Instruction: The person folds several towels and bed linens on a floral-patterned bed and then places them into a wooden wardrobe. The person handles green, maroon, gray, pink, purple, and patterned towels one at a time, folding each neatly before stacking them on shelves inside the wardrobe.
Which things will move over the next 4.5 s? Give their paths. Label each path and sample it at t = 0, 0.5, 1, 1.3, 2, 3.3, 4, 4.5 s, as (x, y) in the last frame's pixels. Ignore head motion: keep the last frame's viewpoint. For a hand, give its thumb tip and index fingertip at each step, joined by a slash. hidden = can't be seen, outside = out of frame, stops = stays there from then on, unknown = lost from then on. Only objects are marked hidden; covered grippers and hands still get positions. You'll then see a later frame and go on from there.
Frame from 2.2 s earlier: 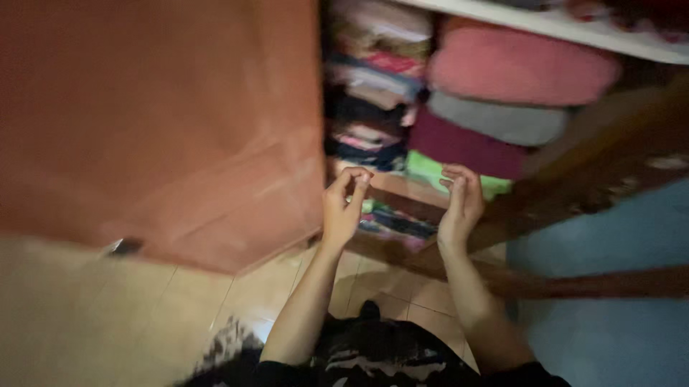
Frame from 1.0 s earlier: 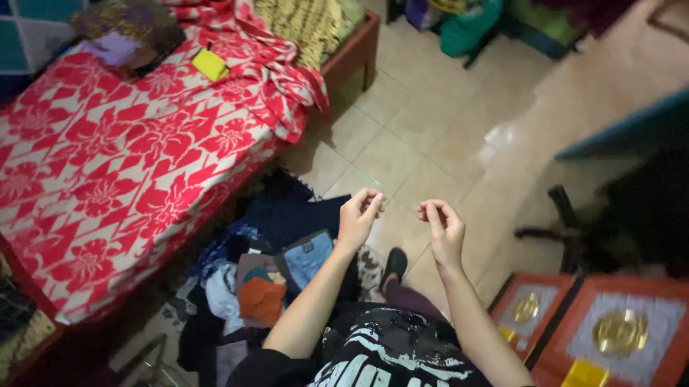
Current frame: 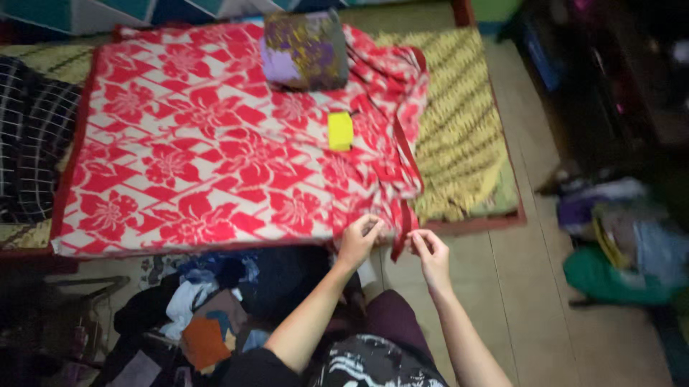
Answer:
purple and gold patterned folded sheet: (305, 51) (305, 51) (305, 51) (301, 67) (321, 71) outside outside outside
left hand: (380, 225)/(382, 226) (333, 143)/(334, 145) (317, 101)/(318, 113) (315, 87)/(304, 99) (299, 112)/(305, 111) outside outside outside
right hand: (416, 236)/(410, 237) (377, 145)/(373, 147) (355, 106)/(352, 106) (352, 102)/(350, 100) (358, 88)/(341, 95) outside outside outside

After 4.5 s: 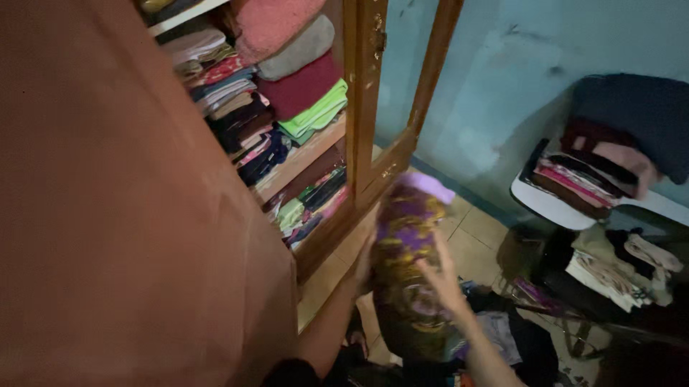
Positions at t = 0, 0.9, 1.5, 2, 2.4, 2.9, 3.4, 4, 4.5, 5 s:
purple and gold patterned folded sheet: (412, 269) (361, 193) (335, 164) (327, 159) (311, 123) (269, 115) (254, 126) (270, 128) (240, 160) (249, 164)
left hand: (377, 240)/(400, 241) (355, 180)/(352, 178) (326, 147)/(295, 138) (282, 169)/(273, 166) (263, 145)/(240, 139) (228, 121)/(220, 127) (234, 113)/(219, 109) (244, 118)/(238, 105) (268, 113)/(244, 112) (257, 117)/(248, 128)
right hand: (418, 257)/(433, 223) (371, 180)/(365, 175) (333, 178)/(330, 171) (323, 167)/(324, 156) (333, 103)/(336, 91) (300, 86)/(300, 83) (285, 75)/(282, 75) (292, 100)/(289, 93) (241, 174)/(239, 169) (283, 147)/(280, 150)

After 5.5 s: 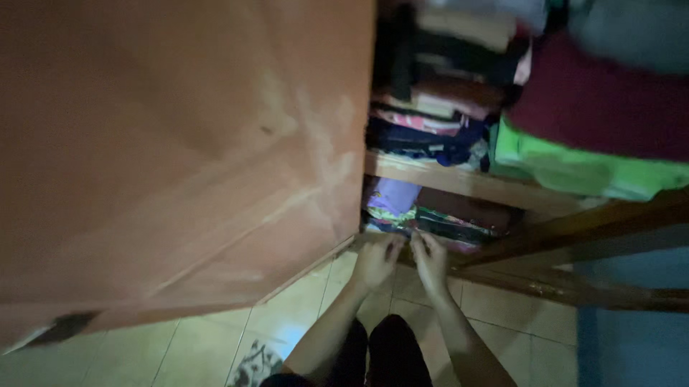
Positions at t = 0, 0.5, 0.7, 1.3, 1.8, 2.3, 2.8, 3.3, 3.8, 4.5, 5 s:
left hand: (398, 245)/(401, 235) outside outside outside outside outside outside outside outside outside outside
right hand: (415, 235)/(411, 240) (267, 368)/(275, 373) outside outside outside outside outside outside outside outside outside

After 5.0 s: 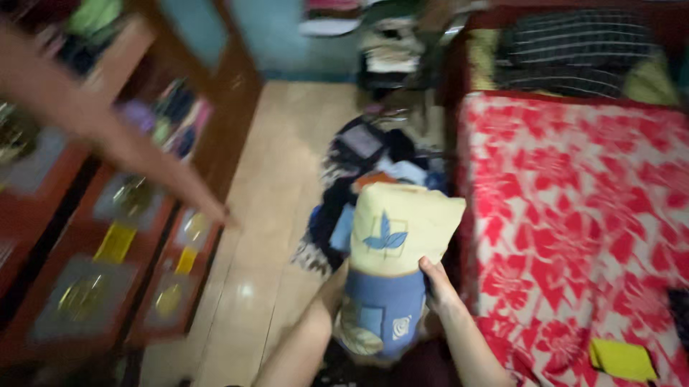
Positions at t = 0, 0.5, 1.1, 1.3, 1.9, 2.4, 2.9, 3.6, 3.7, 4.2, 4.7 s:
blue and beige leaf-print folded sheet: (393, 269) (293, 214) (253, 113) (239, 92) (193, 85) (159, 88) (114, 72) (86, 89) (81, 91) (63, 97) (83, 99)
left hand: (360, 245)/(394, 248) (259, 197)/(259, 190) (238, 114)/(226, 97) (223, 96)/(215, 88) (173, 90)/(181, 94) (161, 96)/(141, 98) (96, 71)/(87, 77) (30, 101)/(33, 98) (35, 109)/(35, 102) (58, 102)/(50, 99) (117, 105)/(125, 108)
right hand: (423, 260)/(411, 245) (331, 215)/(315, 214) (292, 127)/(294, 126) (275, 102)/(270, 109) (203, 85)/(205, 96) (176, 88)/(168, 92) (111, 65)/(106, 69) (87, 61)/(85, 66) (86, 63)/(75, 61) (53, 79)/(50, 83) (120, 91)/(119, 94)

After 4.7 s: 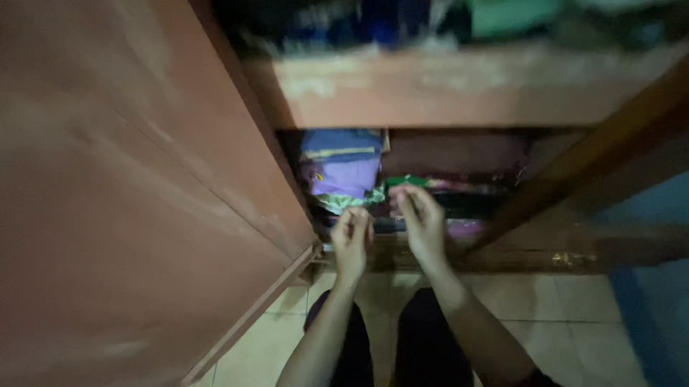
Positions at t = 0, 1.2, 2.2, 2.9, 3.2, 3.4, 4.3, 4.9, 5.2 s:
left hand: (362, 207)/(368, 217) outside outside unknown
right hand: (401, 194)/(396, 187) outside outside unknown

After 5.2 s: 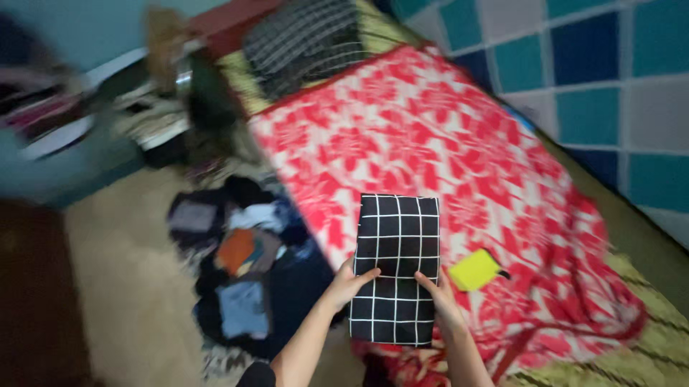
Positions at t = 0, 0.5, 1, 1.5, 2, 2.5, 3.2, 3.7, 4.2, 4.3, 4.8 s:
black folded cloth with white grid: (395, 269) (224, 321) (112, 339) outside outside outside outside outside outside outside outside
left hand: (378, 272)/(375, 253) (182, 359)/(178, 340) (34, 384)/(45, 371) outside outside outside outside outside outside outside outside
right hand: (418, 275)/(420, 261) (221, 319)/(221, 302) (74, 339)/(80, 326) outside outside outside outside outside outside outside outside

